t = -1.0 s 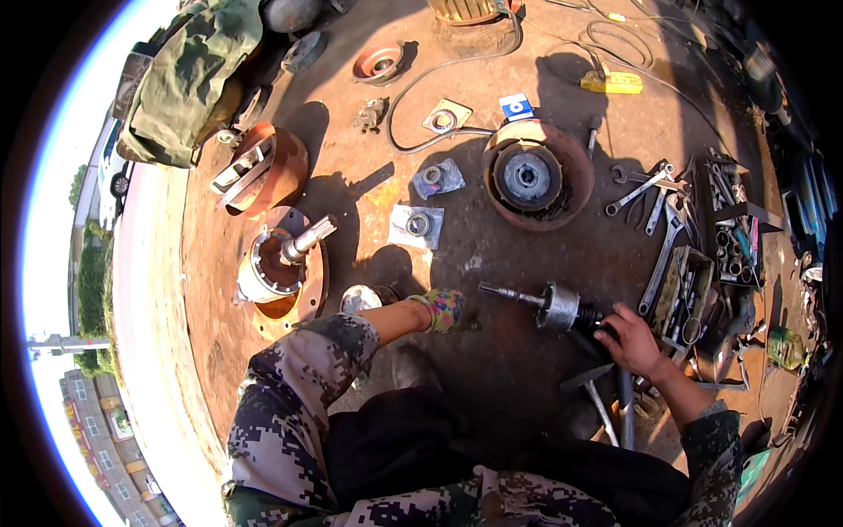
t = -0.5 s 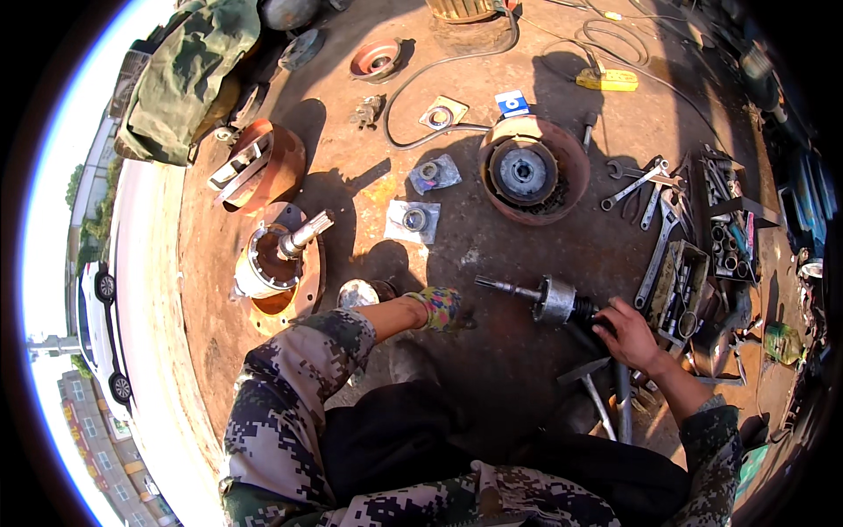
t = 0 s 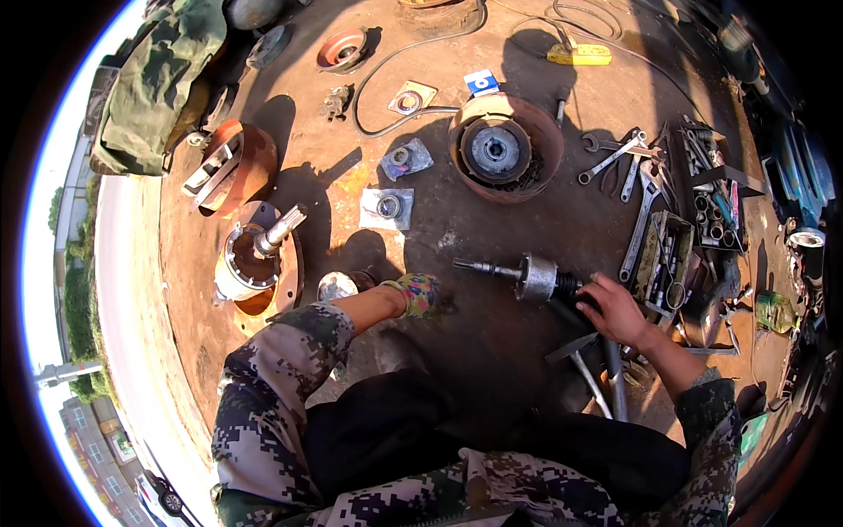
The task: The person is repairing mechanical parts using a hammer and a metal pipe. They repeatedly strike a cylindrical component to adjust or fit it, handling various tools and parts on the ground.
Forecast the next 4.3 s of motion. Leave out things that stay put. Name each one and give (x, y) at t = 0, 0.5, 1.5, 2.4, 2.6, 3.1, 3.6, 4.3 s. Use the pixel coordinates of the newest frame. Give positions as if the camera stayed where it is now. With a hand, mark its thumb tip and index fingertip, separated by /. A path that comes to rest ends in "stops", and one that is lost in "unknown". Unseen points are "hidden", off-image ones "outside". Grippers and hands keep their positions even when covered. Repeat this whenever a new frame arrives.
round finned metal impeller disc: (495, 149) (495, 149) (499, 157) (468, 78) (476, 89) (500, 113) (510, 124) (517, 118)
left hand: (448, 310)/(444, 303) (447, 274)/(453, 263) (507, 131)/(516, 124) (442, 75)/(433, 76) (453, 89)/(442, 87) (475, 115)/(468, 105) (472, 127)/(471, 110) (486, 124)/(477, 113)
right hand: (583, 309)/(583, 295) (581, 307)/(581, 294) (587, 335)/(589, 325) (585, 331)/(586, 322) (584, 330)/(585, 321) (586, 330)/(587, 321) (583, 325)/(584, 316) (588, 212)/(590, 196)

